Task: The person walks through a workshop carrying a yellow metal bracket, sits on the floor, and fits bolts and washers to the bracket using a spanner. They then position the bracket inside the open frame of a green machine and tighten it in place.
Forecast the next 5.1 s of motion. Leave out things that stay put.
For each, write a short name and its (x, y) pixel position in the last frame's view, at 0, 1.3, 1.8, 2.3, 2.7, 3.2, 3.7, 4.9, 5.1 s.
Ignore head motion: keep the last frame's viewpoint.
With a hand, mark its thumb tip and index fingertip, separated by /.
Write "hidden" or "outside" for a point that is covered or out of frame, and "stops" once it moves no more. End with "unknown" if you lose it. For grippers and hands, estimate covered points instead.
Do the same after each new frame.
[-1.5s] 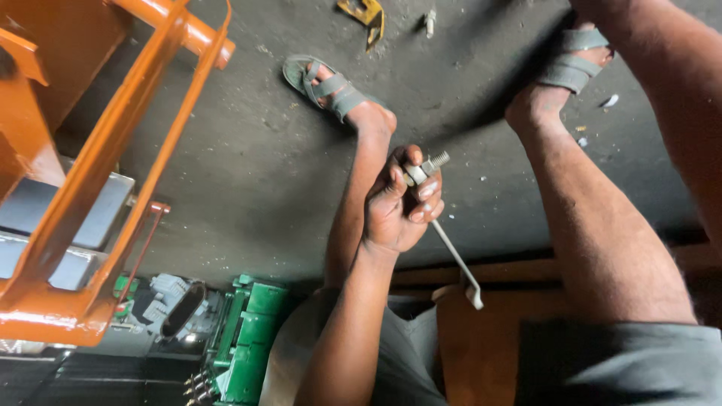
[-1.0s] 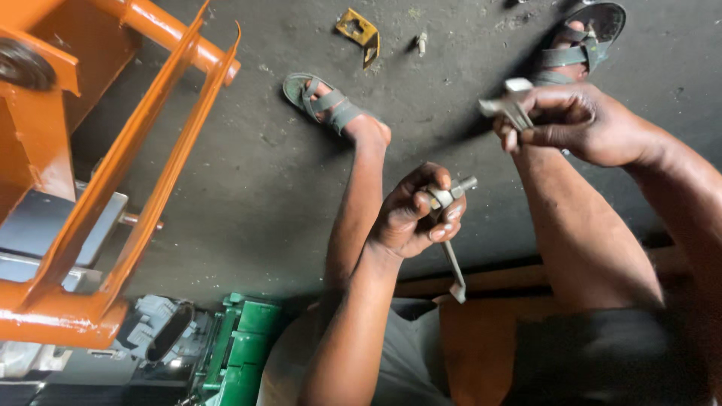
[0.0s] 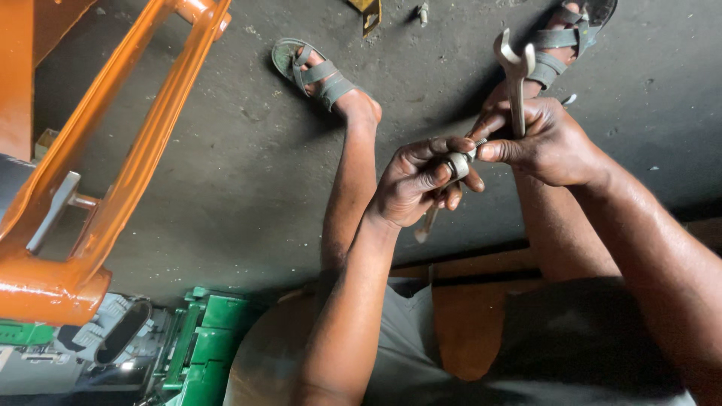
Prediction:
ring spanner: (435, 205) (435, 205) (429, 199) (455, 198) (464, 193) (453, 195) (444, 194) stops
open-ended spanner: (518, 108) (504, 104) (522, 106) (541, 108) (557, 110) (533, 117) (514, 123) (525, 95) (527, 90)
steel bolt with nut: (469, 155) (464, 151) (453, 134) (476, 124) (493, 121) (494, 144) (483, 147) (474, 129) (475, 131)
left hand: (437, 171)/(461, 154) (438, 160)/(454, 153) (444, 155)/(455, 134) (472, 145)/(475, 111) (483, 146)/(490, 111) (477, 149)/(489, 113) (470, 153)/(481, 116) (449, 144)/(469, 125) (438, 146)/(468, 128)

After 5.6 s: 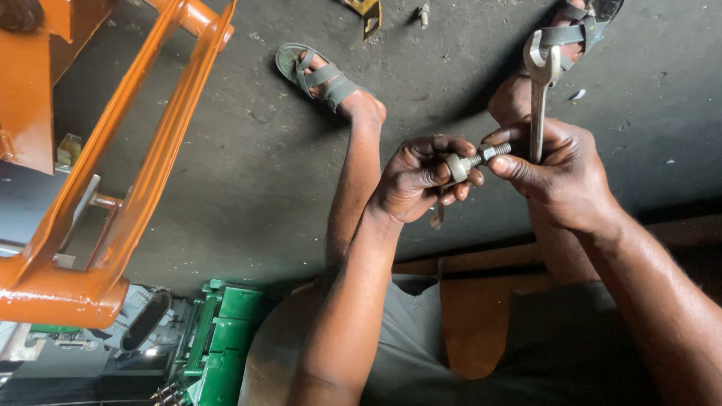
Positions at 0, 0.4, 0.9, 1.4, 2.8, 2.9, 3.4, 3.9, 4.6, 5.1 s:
ring spanner: (441, 201) (452, 202) (441, 186) (431, 184) (388, 200) (388, 203) (424, 143) (422, 166) (419, 193) (431, 210)
open-ended spanner: (537, 117) (542, 101) (474, 138) (473, 139) (470, 166) (472, 171) (481, 208) (507, 111) (422, 192) (465, 94)
steel bolt with nut: (483, 157) (474, 149) (444, 123) (445, 121) (445, 127) (450, 131) (454, 137) (499, 184) (403, 131) (469, 160)
left hand: (443, 166)/(468, 154) (432, 163)/(451, 148) (413, 150)/(427, 129) (419, 147)/(430, 126) (448, 131)/(438, 117) (447, 131)/(440, 123) (448, 134)/(446, 137) (486, 163)/(484, 179) (375, 119)/(393, 126) (437, 140)/(447, 156)
right hand: (492, 164)/(488, 147) (536, 138)/(503, 113) (484, 153)/(461, 128) (481, 152)/(458, 130) (472, 177)/(478, 202) (468, 188)/(471, 201) (494, 276)/(497, 259) (486, 11)/(506, 40) (426, 254)/(435, 234) outside

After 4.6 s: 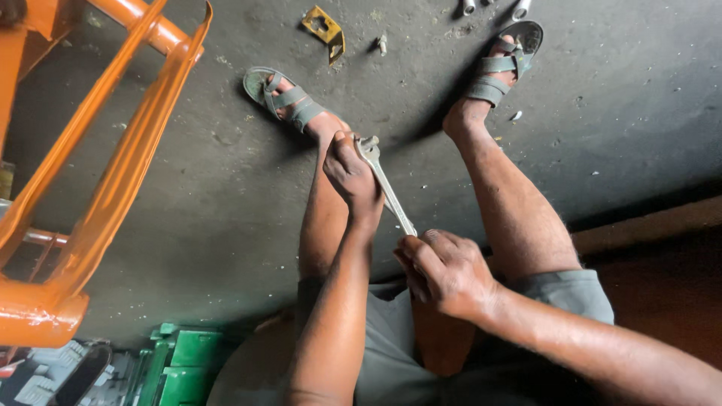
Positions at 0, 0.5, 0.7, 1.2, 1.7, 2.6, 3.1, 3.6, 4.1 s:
ring spanner: (386, 203) (398, 216) (404, 223) (404, 208) hidden hidden hidden hidden hidden
open-ended spanner: (390, 196) (422, 109) (430, 150) (398, 194) (404, 192) (442, 149) (444, 151) (445, 134) (457, 111)
steel bolt with nut: (368, 145) (430, 168) (402, 157) (374, 142) (417, 138) (442, 145) (440, 150) (447, 158) (445, 170)
left hand: (341, 134)/(358, 141) (400, 150)/(409, 166) (374, 145)/(392, 150) (347, 132)/(372, 137) (384, 124)/(407, 157) (425, 130)/(427, 146) (423, 129)/(433, 148) (427, 135)/(436, 149) (422, 145)/(429, 159)
right hand: (397, 255)/(405, 234) outside/(387, 11) (421, 107)/(423, 131) (402, 264)/(418, 224) (377, 281)/(366, 264) (551, 77)/(477, 106) (572, 69)/(487, 112) (467, 91)/(469, 78) (438, 50)/(443, 59)

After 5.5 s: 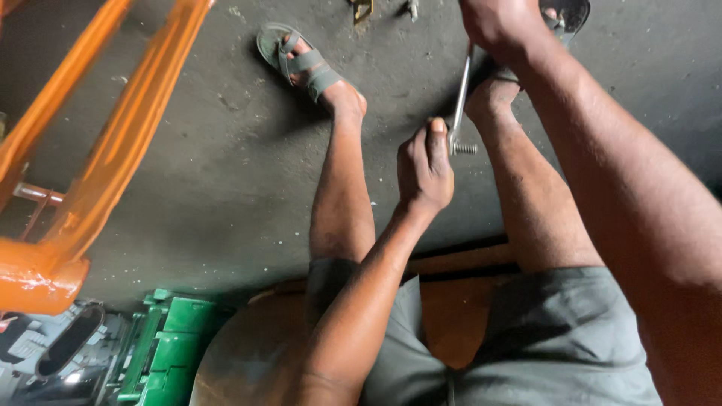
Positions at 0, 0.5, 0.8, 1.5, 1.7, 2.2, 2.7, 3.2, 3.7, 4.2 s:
ring spanner: hidden (408, 208) (415, 216) (440, 246) (438, 241) (416, 203) (428, 213) (440, 221) (437, 194) (414, 190)
open-ended spanner: (464, 88) (427, 168) (419, 169) (466, 123) (476, 114) (417, 169) (415, 170) (440, 126) hidden hidden
steel bolt with nut: (460, 148) (413, 115) (406, 113) (478, 159) (463, 158) (392, 115) (411, 116) (444, 122) (410, 108) (414, 104)
left hand: (443, 117)/(450, 138) (383, 95)/(401, 106) (371, 91)/(391, 99) (449, 129)/(458, 157) (429, 120)/(445, 146) (356, 102)/(380, 104) (390, 99)/(414, 114) (432, 127)/(434, 131) (392, 95)/(406, 111) (412, 98)/(406, 103)
right hand: outside/(447, 15) (438, 201)/(446, 199) (412, 235)/(425, 199) unknown

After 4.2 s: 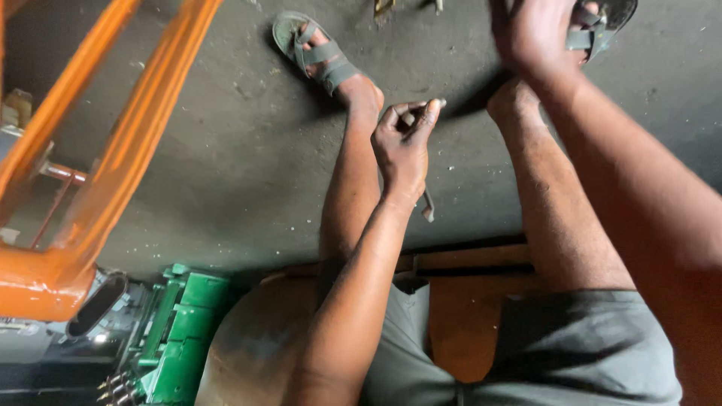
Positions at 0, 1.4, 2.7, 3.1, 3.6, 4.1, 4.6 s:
ring spanner: (426, 196) (428, 71) (398, 200) (415, 239) (395, 264) (342, 278) outside
yellow metal bracket: (382, 6) (395, 8) (424, 123) (420, 190) (349, 245) (273, 276) outside
dark round washer: hidden hidden hidden (516, 53) (471, 202) (416, 385) outside
left hand: (430, 101)/(423, 105) outside (419, 125)/(422, 123) (429, 181)/(431, 170) (391, 209)/(396, 205) (343, 229)/(345, 219) outside
right hand: outside outside/(438, 2) (518, 21)/(518, 1) (448, 45)/(455, 42) unknown

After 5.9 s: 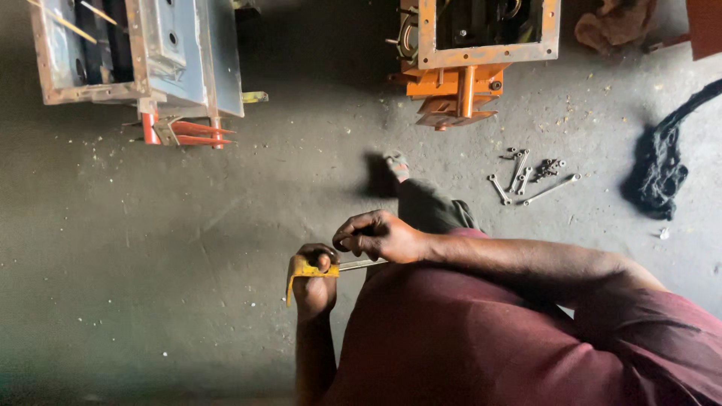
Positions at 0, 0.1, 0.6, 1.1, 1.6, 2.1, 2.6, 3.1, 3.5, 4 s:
ring spanner: (354, 265) (340, 255) (235, 208) (153, 175) (94, 160) (32, 144) (1, 132) hidden hidden hidden
yellow metal bracket: (305, 270) (289, 261) (187, 211) (101, 172) (80, 149) outside outside (46, 112) (67, 124) (86, 130)
dark round washer: hidden hidden hidden hidden hidden (148, 64) (155, 77) (168, 83) stops
left hand: (320, 261)/(324, 252) (305, 251)/(307, 244) (203, 193)/(221, 197) (129, 165)/(136, 157) (107, 136)/(109, 135) (12, 121)/(21, 125) (21, 107)/(26, 107) (43, 124)/(54, 119) (73, 141)/(87, 141) (74, 145)/(91, 143)
right hand: (348, 246)/(337, 245) (335, 235)/(325, 235) (219, 178)/(225, 183) (108, 136)/(136, 143) (95, 130)/(104, 133) (142, 62)/(154, 67) (152, 74)/(164, 81) (139, 99)/(141, 101) (44, 117)/(76, 119) (71, 132)/(100, 117)

